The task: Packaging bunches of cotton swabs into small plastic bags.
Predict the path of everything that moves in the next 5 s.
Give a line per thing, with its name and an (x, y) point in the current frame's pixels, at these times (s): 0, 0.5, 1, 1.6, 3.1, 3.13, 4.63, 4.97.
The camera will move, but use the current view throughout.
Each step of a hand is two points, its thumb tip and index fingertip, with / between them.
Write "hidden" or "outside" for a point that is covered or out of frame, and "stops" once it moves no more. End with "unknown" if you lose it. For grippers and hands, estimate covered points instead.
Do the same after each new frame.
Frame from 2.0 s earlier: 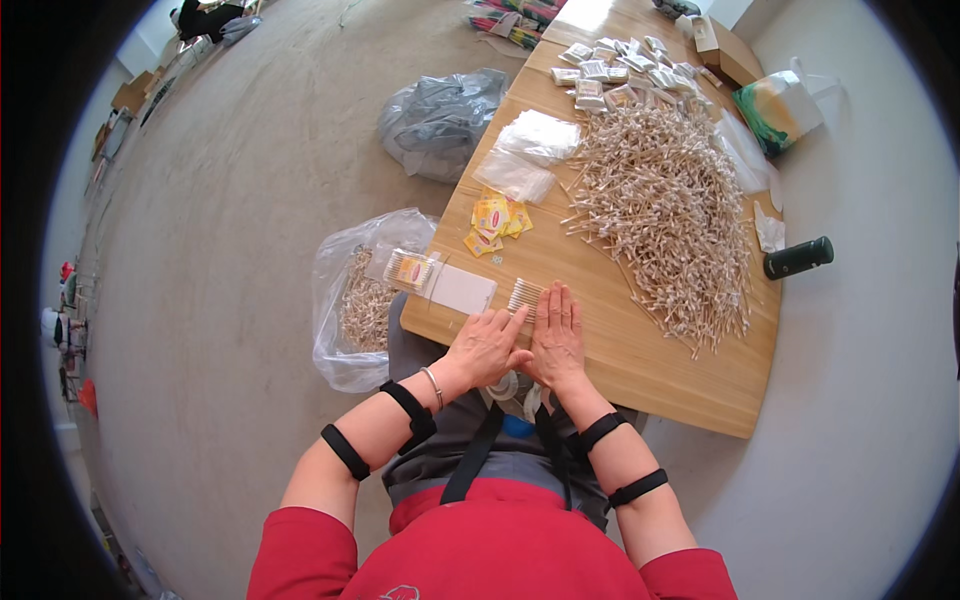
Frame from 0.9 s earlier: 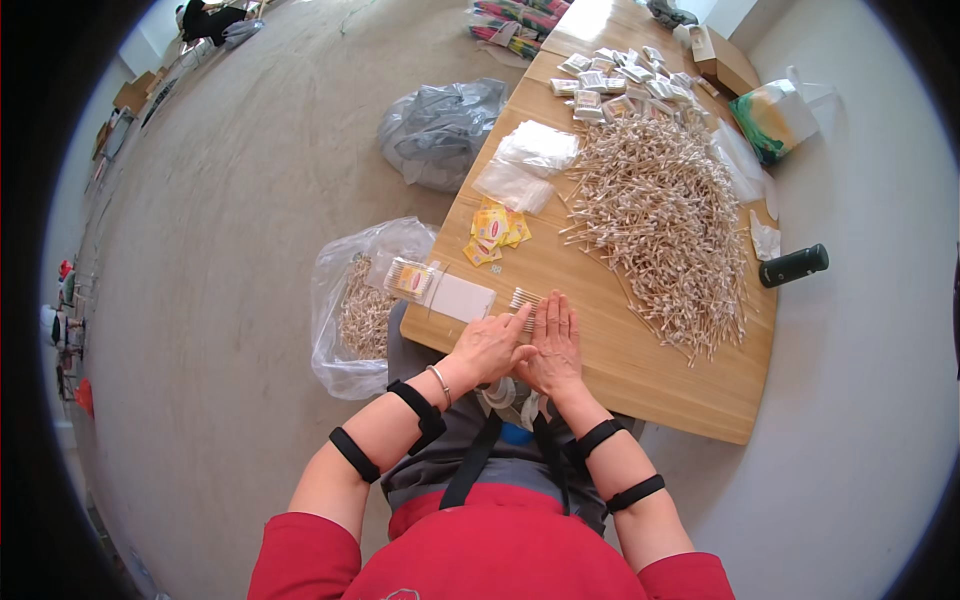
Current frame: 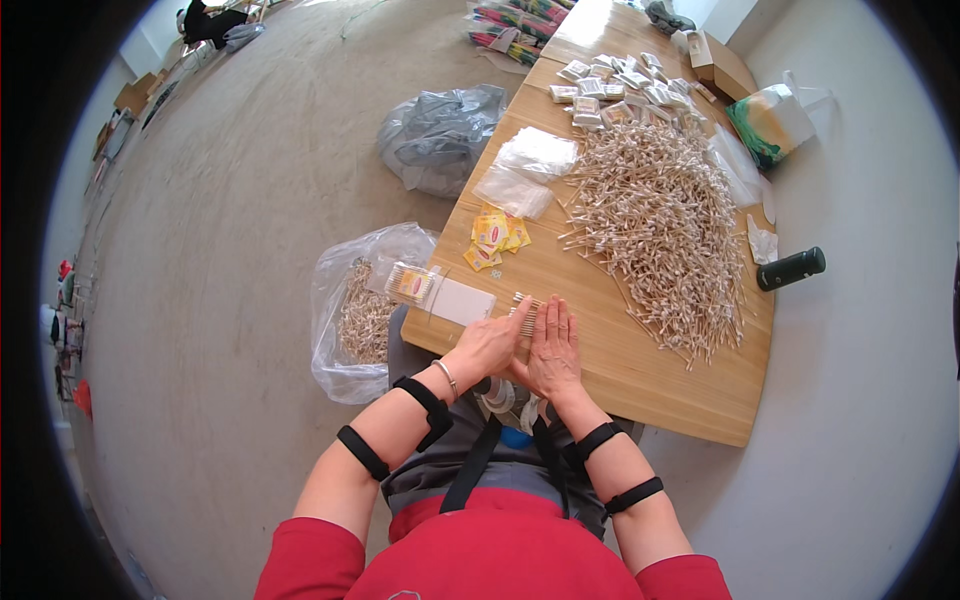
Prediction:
bunch of cotton swabs: (526, 313) (525, 317) (519, 318) (493, 313) (462, 293) (461, 294) (426, 290) (410, 283)
left hand: (518, 342)/(524, 302) (516, 336)/(522, 301) (512, 316)/(512, 290) (479, 294)/(490, 279) (453, 283)/(465, 270) (453, 283)/(465, 270) (409, 263)/(417, 255) (395, 253)/(416, 250)

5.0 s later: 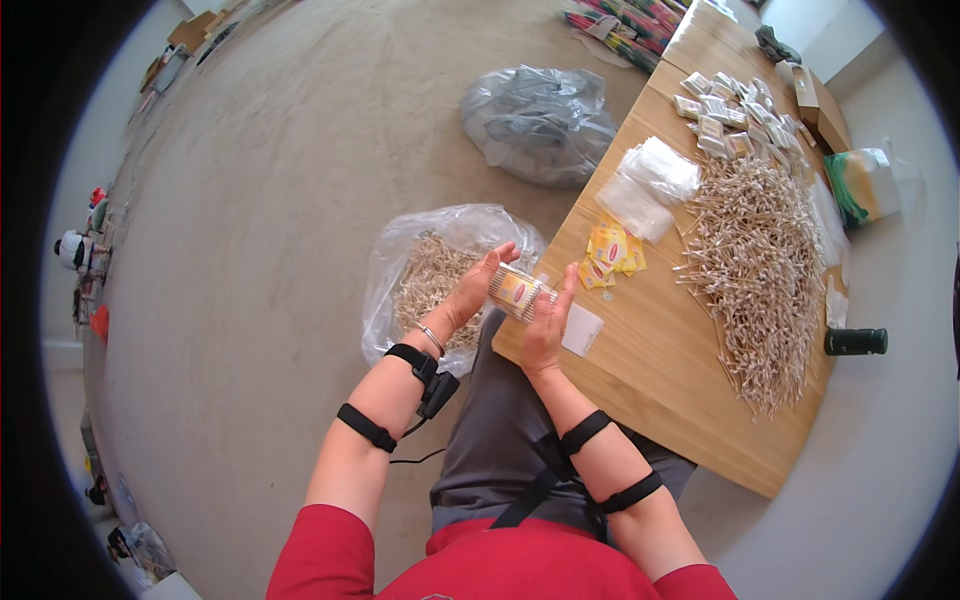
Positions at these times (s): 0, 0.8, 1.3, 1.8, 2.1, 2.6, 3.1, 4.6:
bunch of cotton swabs: hidden hidden hidden hidden (658, 324) (643, 338) (646, 338) (639, 352)
left hand: (495, 248)/(513, 245) (482, 255)/(482, 246) (627, 360)/(643, 324) (630, 356)/(645, 319) (631, 354)/(643, 317) (629, 352)/(639, 315) (630, 352)/(642, 333) (624, 357)/(637, 329)
right hand: (543, 292)/(571, 264) (592, 290)/(613, 258) (679, 340)/(688, 326) (701, 349)/(723, 333) (662, 348)/(677, 321) (649, 353)/(653, 338) (652, 365)/(663, 345) (661, 361)/(663, 347)

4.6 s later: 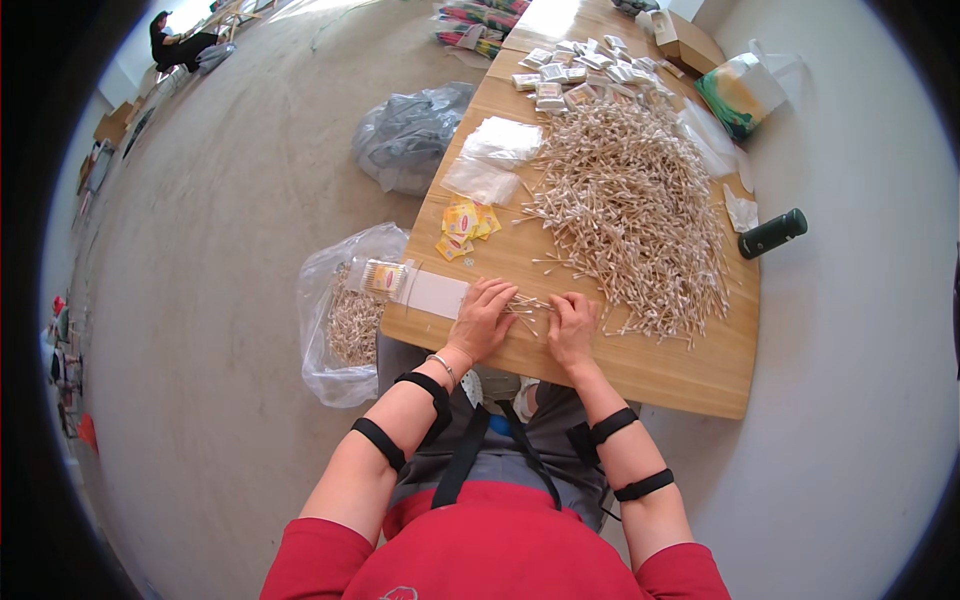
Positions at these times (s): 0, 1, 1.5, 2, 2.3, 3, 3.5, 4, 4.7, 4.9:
left hand: (513, 316)/(513, 285) (512, 315)/(515, 302) (518, 321)/(523, 316) (515, 321)/(515, 307) (517, 320)/(518, 310) (519, 322)/(519, 297) (519, 318)/(521, 300) (520, 316)/(521, 306) (521, 318)/(518, 288) (521, 321)/(515, 287)
right hand: (554, 312)/(551, 298) (532, 318)/(535, 309) (617, 325)/(617, 319) (548, 288)/(544, 278) (591, 278)/(591, 268) (559, 278)/(554, 269) (567, 307)/(565, 295) (562, 311)/(565, 307) (541, 302)/(539, 296) (566, 304)/(571, 290)

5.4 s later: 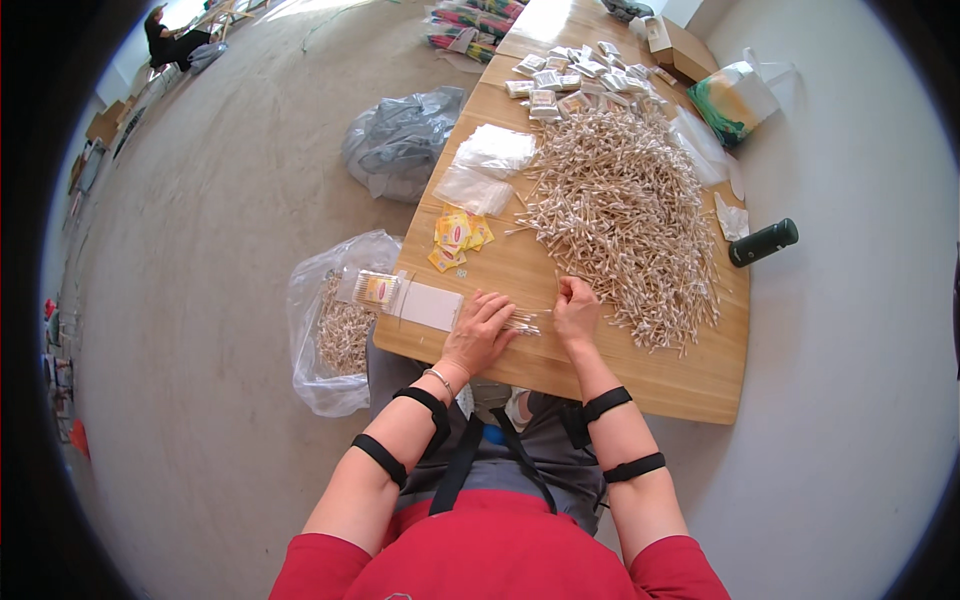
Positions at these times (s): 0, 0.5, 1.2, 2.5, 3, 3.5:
bunch of cotton swabs: (519, 322) (515, 318) (495, 324) stops
left hand: (514, 333)/(513, 305) (505, 326)/(503, 291) (479, 307)/(481, 282) (475, 297)/(478, 278) (486, 294)/(490, 275) (475, 287)/(484, 272)
right hand: (561, 292)/(560, 282) (549, 309)/(550, 291) (481, 353)/(515, 306) (509, 325)/(525, 289) (522, 300)/(534, 276) (522, 303)/(528, 278)

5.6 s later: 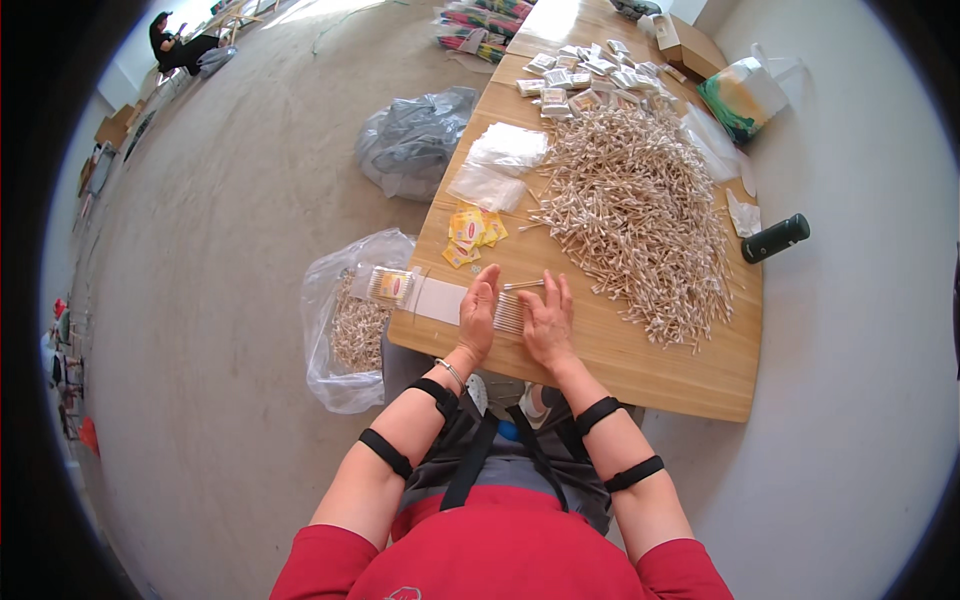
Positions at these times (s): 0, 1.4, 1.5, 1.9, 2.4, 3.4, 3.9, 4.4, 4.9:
single cotton swab: (523, 283) (531, 256) stops
right hand: (525, 305)/(523, 295) (553, 329)/(572, 289) (524, 335)/(550, 294) (495, 347)/(531, 298) (494, 354)/(531, 297) (504, 354)/(531, 299) (503, 350)/(531, 298) unknown

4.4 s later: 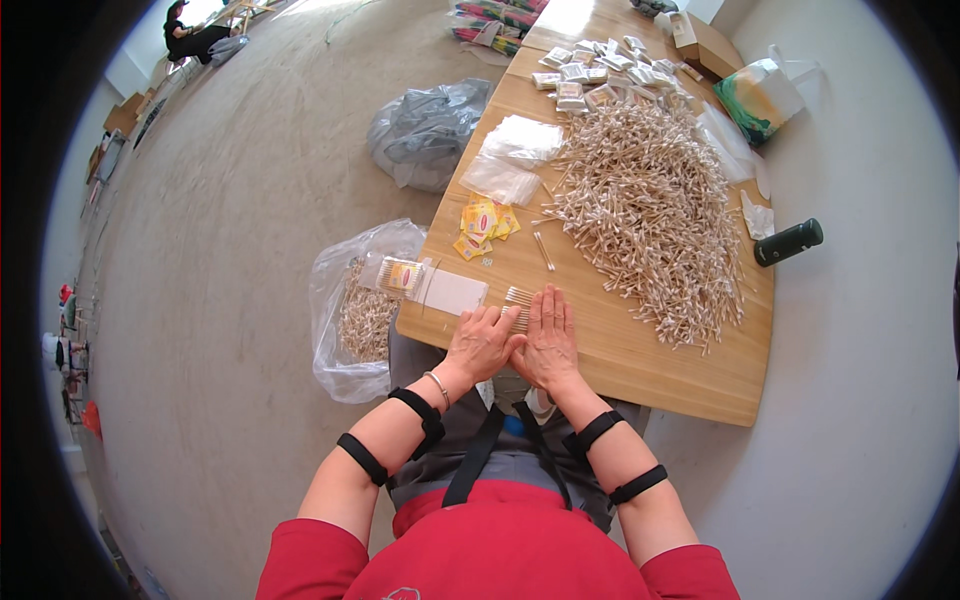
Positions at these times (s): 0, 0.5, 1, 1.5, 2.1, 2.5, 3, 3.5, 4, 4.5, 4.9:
bunch of cotton swabs: (519, 307) (520, 307) (521, 308) (520, 310) (502, 312) (471, 294) (461, 298) (455, 294) (450, 292) (426, 286) (414, 279)
left hand: (521, 339)/(519, 304) (523, 334)/(518, 299) (520, 329)/(517, 290) (516, 319)/(511, 291) (488, 290)/(497, 273) (458, 270)/(470, 258) unknown

